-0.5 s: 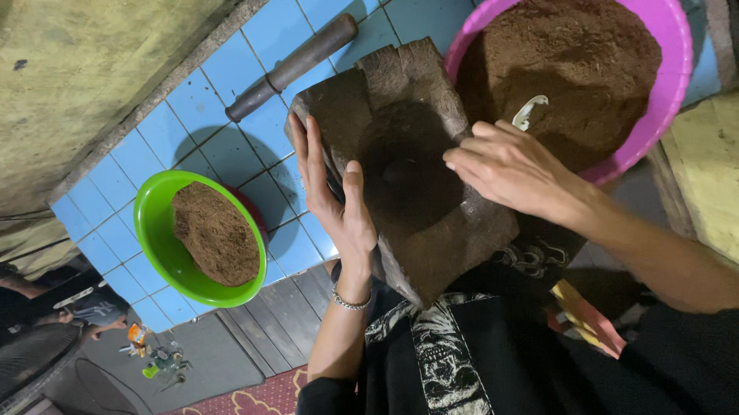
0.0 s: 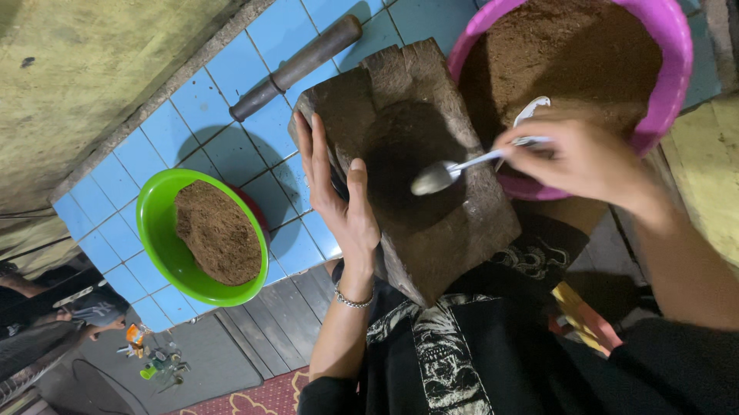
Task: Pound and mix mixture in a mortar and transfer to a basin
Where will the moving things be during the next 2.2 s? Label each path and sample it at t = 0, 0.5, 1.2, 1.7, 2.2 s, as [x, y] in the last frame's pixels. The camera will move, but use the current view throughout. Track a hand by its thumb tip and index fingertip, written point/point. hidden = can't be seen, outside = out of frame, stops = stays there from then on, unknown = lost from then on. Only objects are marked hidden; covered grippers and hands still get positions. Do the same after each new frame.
metal spoon: [476, 161] [551, 135] [464, 142] [484, 159] [466, 142]
right hand: [510, 157]/[500, 150] [620, 145]/[612, 145] [495, 160]/[492, 151] [518, 160]/[507, 152] [496, 139]/[489, 127]

